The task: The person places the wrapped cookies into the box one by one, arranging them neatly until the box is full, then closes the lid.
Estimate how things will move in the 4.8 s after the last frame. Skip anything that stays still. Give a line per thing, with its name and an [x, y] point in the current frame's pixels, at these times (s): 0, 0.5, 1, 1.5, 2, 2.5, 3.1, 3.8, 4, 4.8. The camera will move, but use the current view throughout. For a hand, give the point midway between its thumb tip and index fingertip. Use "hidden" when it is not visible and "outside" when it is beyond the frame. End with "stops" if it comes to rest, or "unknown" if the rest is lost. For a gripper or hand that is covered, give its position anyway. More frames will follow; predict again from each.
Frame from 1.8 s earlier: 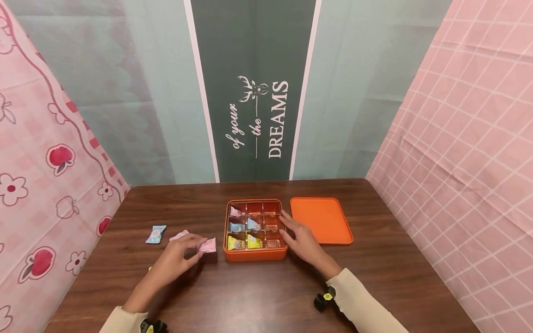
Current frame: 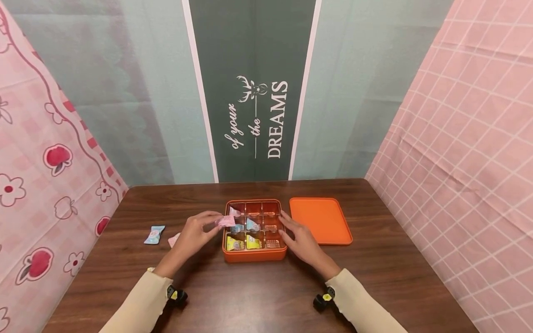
pink wrapped cookie: [227, 221] [229, 216] [232, 215] [238, 210] [241, 209] [247, 210] [251, 209] stops
left hand: [227, 225] [228, 219] [232, 218] [237, 214] [243, 212] [249, 211] [253, 211] [259, 214] stops

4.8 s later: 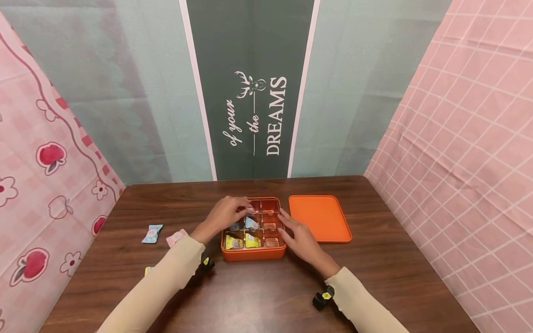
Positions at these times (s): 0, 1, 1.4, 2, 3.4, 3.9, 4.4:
left hand: [255, 212] [236, 215] [228, 215] [218, 222] [189, 229] [189, 235] [189, 237]

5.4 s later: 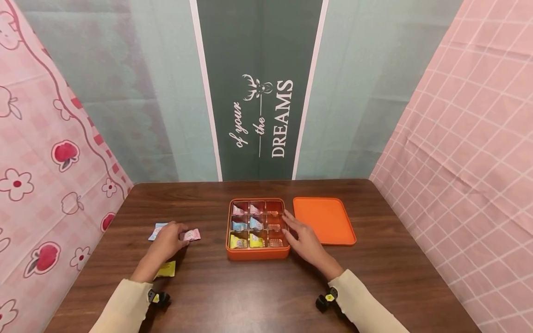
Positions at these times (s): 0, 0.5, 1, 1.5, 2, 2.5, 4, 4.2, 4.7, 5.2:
pink wrapped cookie: [192, 235] [193, 231] [199, 223] [207, 218] [216, 216] [226, 213] [247, 205] [248, 204] [255, 202] [261, 205]
left hand: [191, 240] [192, 235] [199, 226] [206, 221] [215, 220] [226, 217] [247, 208] [249, 207] [256, 204] [262, 206]

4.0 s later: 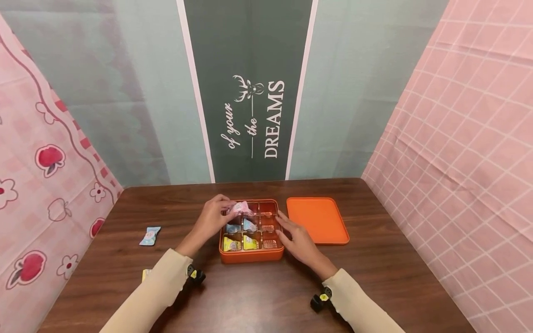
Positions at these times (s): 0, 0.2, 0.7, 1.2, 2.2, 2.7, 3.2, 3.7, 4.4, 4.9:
pink wrapped cookie: [240, 207] [242, 206] [249, 204] [254, 207] [262, 207] stops
left hand: [240, 210] [242, 209] [249, 206] [255, 208] [266, 208] [268, 209] [270, 211] [271, 216] [268, 211] [259, 209]

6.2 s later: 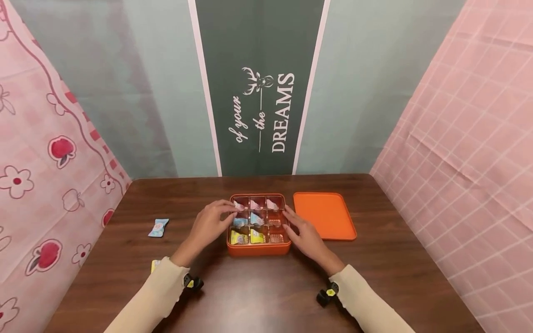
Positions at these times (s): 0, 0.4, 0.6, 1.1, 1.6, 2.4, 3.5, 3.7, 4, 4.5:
yellow wrapped cookie: [156, 265] [156, 265] [156, 265] [156, 265] [156, 265] [156, 265] [168, 261] stops
left hand: [241, 216] [227, 217] [218, 219] [196, 227] [185, 235] [178, 245] [172, 263] [168, 264] stops

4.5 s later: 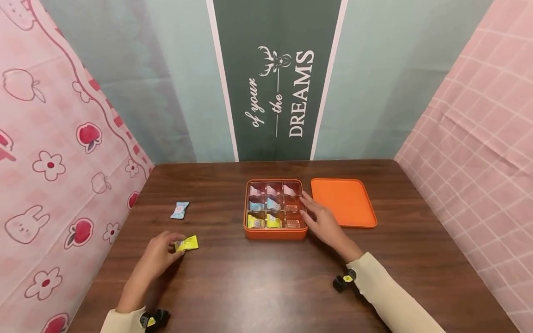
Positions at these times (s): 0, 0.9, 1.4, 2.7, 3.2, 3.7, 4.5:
yellow wrapped cookie: [187, 243] [201, 229] [221, 214] [261, 206] [266, 206] [272, 202] [281, 200]
left hand: [186, 250] [199, 234] [217, 221] [258, 211] [266, 209] [272, 205] [282, 202]

